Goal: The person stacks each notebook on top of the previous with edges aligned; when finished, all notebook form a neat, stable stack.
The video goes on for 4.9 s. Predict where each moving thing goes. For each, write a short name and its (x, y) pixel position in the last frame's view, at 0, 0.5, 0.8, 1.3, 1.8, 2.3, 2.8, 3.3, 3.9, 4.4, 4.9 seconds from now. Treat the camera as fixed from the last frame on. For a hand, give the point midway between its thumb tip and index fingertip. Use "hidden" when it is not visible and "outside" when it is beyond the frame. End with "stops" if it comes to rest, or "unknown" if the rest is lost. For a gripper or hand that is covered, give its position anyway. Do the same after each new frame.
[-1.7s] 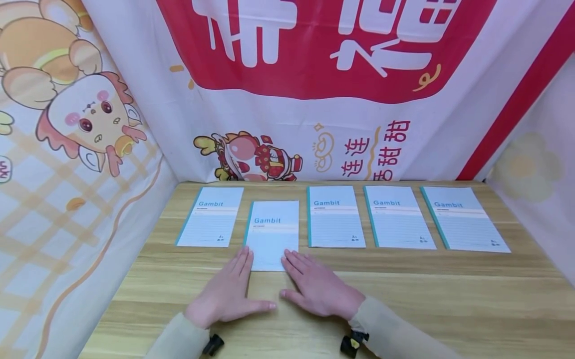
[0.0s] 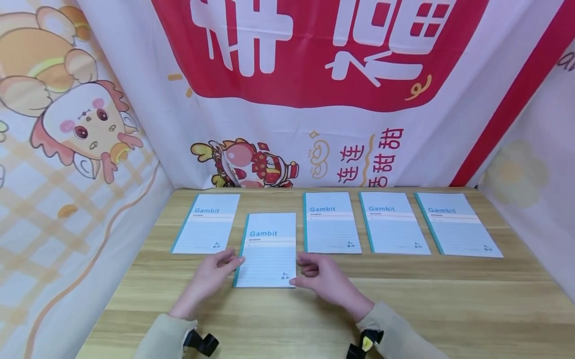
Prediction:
light blue Gambit notebook: (268, 248) (269, 248) (267, 248) (268, 248) (267, 248) (268, 242) (269, 241) (272, 240) (280, 235) (290, 230) (304, 225)
left hand: (233, 253) (233, 253) (234, 253) (235, 255) (236, 256) (235, 250) (237, 250) (240, 249) (249, 244) (259, 240) (271, 237)
right hand: (289, 265) (290, 266) (291, 263) (291, 263) (292, 262) (292, 263) (294, 263) (296, 261) (305, 255) (315, 249) (329, 243)

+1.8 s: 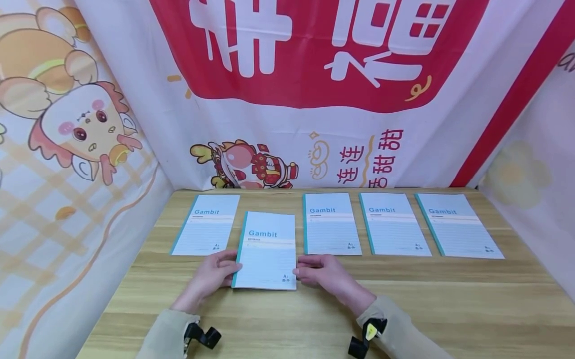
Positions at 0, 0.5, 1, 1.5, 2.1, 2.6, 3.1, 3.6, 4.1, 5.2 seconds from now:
light blue Gambit notebook: (267, 249) (268, 243) (269, 243) (272, 241) (280, 237) (290, 232) (303, 226) (313, 221) (320, 218) (330, 213)
left hand: (235, 257) (235, 252) (237, 252) (239, 251) (248, 246) (259, 241) (271, 238) (279, 236) (287, 232) (299, 224)
right hand: (292, 263) (292, 265) (293, 264) (296, 263) (305, 257) (315, 250) (329, 244) (339, 239) (347, 235) (355, 227)

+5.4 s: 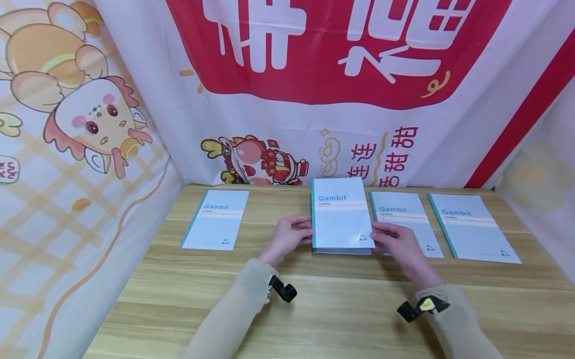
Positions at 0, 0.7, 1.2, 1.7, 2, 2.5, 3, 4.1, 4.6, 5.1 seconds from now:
left hand: (309, 223) (311, 228) (311, 229) (311, 229) (311, 229) (311, 230) (311, 231) (311, 228) (290, 224) (262, 223)
right hand: (366, 227) (366, 230) (365, 231) (362, 233) (363, 234) (362, 235) (362, 236) (360, 235) (360, 228) (336, 232)

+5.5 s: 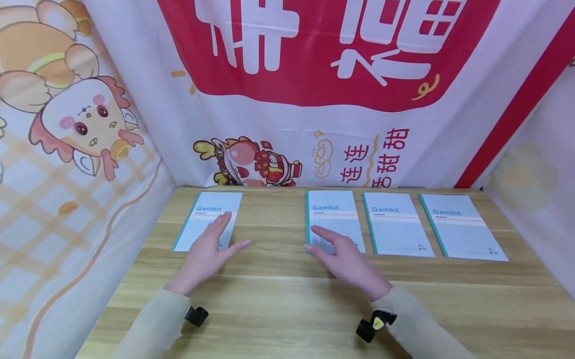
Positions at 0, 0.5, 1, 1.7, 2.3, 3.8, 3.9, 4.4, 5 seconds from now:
light blue Gambit notebook: (208, 218) (208, 218) (208, 218) (212, 220) (212, 220) (229, 237) stops
left hand: (236, 226) (210, 233) (201, 244) (199, 247) (201, 247) (218, 269) (219, 271) (219, 266) (203, 240)
right hand: (304, 236) (261, 243) (224, 254) (213, 258) (214, 258) (235, 280) (236, 281) (240, 282) (246, 253)

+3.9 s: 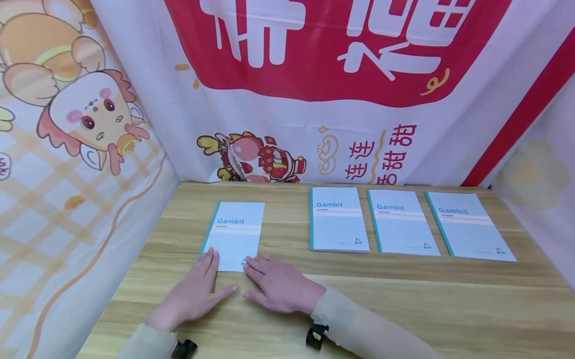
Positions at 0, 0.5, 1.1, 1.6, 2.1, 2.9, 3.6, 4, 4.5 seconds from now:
light blue Gambit notebook: (234, 235) (237, 237) (234, 238) (234, 238) (234, 238) (232, 239) (232, 232) (238, 227) (242, 225)
left hand: (222, 268) (223, 263) (207, 237) (203, 235) (207, 236) (203, 237) (203, 227) (205, 222) (209, 220)
right hand: (240, 278) (244, 279) (250, 249) (257, 246) stops

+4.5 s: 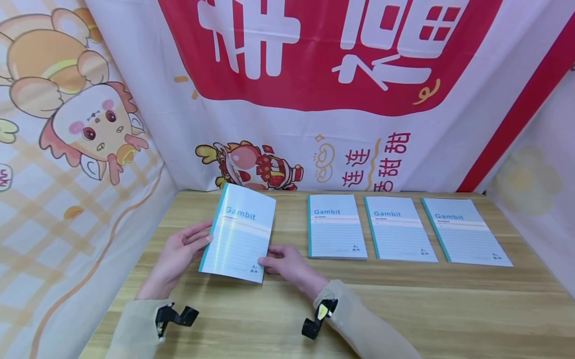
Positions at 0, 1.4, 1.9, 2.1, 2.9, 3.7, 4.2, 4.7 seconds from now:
light blue Gambit notebook: (240, 232) (261, 229) (272, 228) (277, 226) (296, 221) (315, 220) (327, 219) (335, 217)
left hand: (207, 227) (228, 227) (240, 227) (244, 227) (264, 231) (283, 238) (295, 234) (304, 227)
right hand: (256, 253) (281, 249) (294, 244) (300, 239) (320, 230) (339, 230) (351, 229) (358, 225)

